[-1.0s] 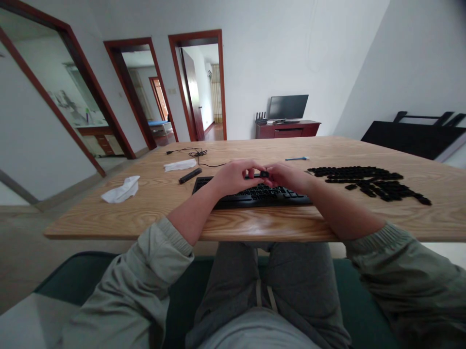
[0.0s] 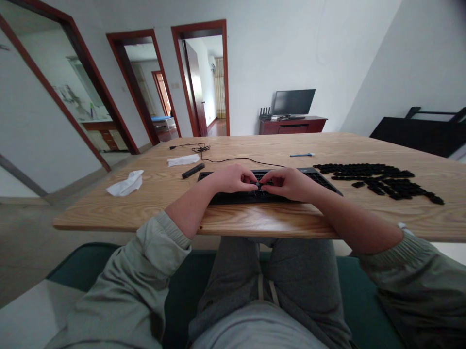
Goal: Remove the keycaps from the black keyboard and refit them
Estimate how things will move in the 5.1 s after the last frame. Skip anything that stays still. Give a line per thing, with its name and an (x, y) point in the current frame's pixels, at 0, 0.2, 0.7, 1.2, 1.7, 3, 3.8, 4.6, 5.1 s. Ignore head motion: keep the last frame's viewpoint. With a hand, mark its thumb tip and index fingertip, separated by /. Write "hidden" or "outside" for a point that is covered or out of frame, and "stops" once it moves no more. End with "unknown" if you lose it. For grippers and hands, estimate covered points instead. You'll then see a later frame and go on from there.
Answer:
wide black keycap: (258, 184) (257, 189) (258, 190) stops
left hand: (256, 189)/(257, 186) (252, 188)/(256, 186) (253, 192)/(256, 192) (253, 192)/(256, 193) (252, 193)/(258, 193) (256, 194)/(258, 193) (257, 196)/(257, 195) (208, 162)/(206, 165) (203, 169)/(200, 171)
right hand: (263, 189)/(259, 187) (263, 194)/(260, 193) (264, 193)/(259, 193) (263, 195)/(258, 195) (266, 196)/(257, 195) (273, 198)/(258, 196) (270, 197)/(256, 195) (264, 194)/(258, 194) (264, 196)/(257, 196)

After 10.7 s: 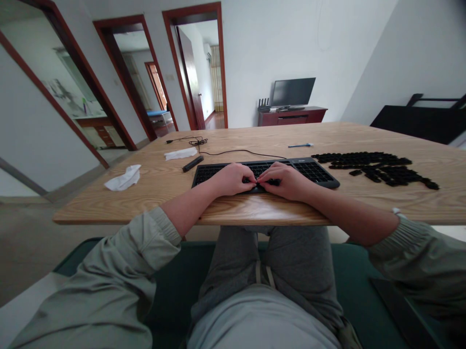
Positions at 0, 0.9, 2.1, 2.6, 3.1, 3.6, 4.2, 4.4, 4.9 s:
wide black keycap: (258, 184) (258, 184) (271, 177) (364, 185) (362, 181) stops
wide black keycap: (356, 173) (356, 173) (356, 173) (356, 173) (356, 173) (324, 156) (283, 161) (281, 165) (221, 154)
left hand: (254, 185)/(255, 186) (255, 186)/(256, 188) (264, 179)/(267, 178) (210, 144)/(212, 142) (208, 149)/(209, 148) (226, 150)/(227, 148) (279, 165)/(280, 159) (283, 172)/(279, 164) (219, 161)/(222, 157)
right hand: (263, 185)/(257, 186) (263, 186)/(256, 187) (281, 181)/(275, 178) (368, 190)/(364, 189) (348, 161)/(358, 167) (327, 160)/(328, 150) (281, 169)/(286, 162) (278, 171)/(281, 166) (286, 167)/(284, 159)

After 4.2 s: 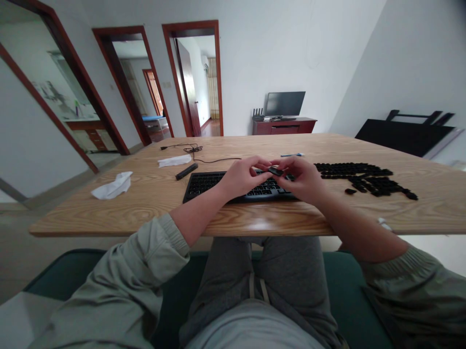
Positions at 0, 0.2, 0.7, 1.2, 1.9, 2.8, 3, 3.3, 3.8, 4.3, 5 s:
wide black keycap: (275, 172) (273, 175) (215, 163) (196, 182) (193, 183) (196, 183) (194, 183) (195, 187) stops
left hand: (271, 176)/(272, 169) (276, 182)/(272, 174) (213, 170)/(217, 165) (190, 185)/(195, 182) (189, 185)/(196, 185) (193, 184)/(199, 184) (192, 186)/(197, 185) (192, 188)/(198, 188) (192, 189)/(199, 189) (196, 188)/(204, 187) (195, 189)/(201, 190)
right hand: (274, 179)/(279, 172) (271, 180)/(274, 176) (279, 177)/(277, 169) (279, 178)/(277, 174) (269, 185)/(265, 181) (285, 179)/(285, 178) (285, 179)/(284, 178) (285, 180)/(284, 179) (283, 182)/(283, 181) (283, 182)/(283, 183) (274, 185)/(269, 183)

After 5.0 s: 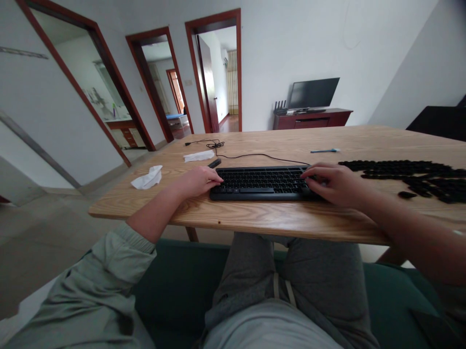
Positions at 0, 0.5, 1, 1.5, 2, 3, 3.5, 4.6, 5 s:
wide black keycap: (222, 182) (223, 182) (220, 182) (220, 180) (221, 186) (223, 186) (225, 186) (356, 209) (392, 200)
left hand: (220, 183)/(225, 184) (210, 184)/(225, 182) (209, 185)/(219, 184) (214, 184)/(220, 179) (214, 187)/(220, 186) (212, 187)/(221, 187) (211, 188)/(223, 186) (252, 157)/(259, 149) (227, 155)/(228, 150)
right hand: (306, 182)/(299, 180) (252, 176)/(241, 171) (231, 185)/(222, 184) (225, 183)/(220, 183) (227, 188)/(221, 189) (238, 184)/(226, 182) (234, 191)/(222, 190) (365, 214)/(357, 211) (405, 204)/(395, 203)

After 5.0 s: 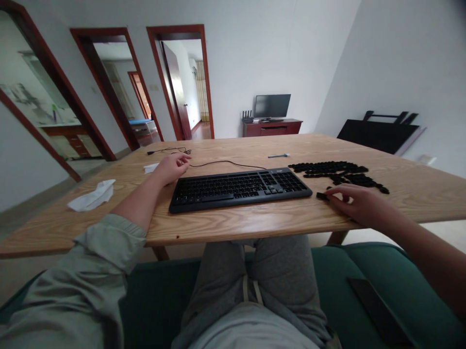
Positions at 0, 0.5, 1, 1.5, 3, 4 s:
wide black keycap: (322, 196) (320, 193) (291, 188) stops
left hand: (189, 166)/(192, 161) (190, 166)/(193, 162) (191, 167)/(193, 163) (191, 168)/(194, 163) (289, 188)/(291, 189) (287, 193)/(289, 192)
right hand: (329, 198)/(324, 198) (325, 197)/(324, 197) (295, 191)/(287, 189) (297, 195)/(286, 190) (298, 190)/(290, 189) (304, 193)/(290, 187)

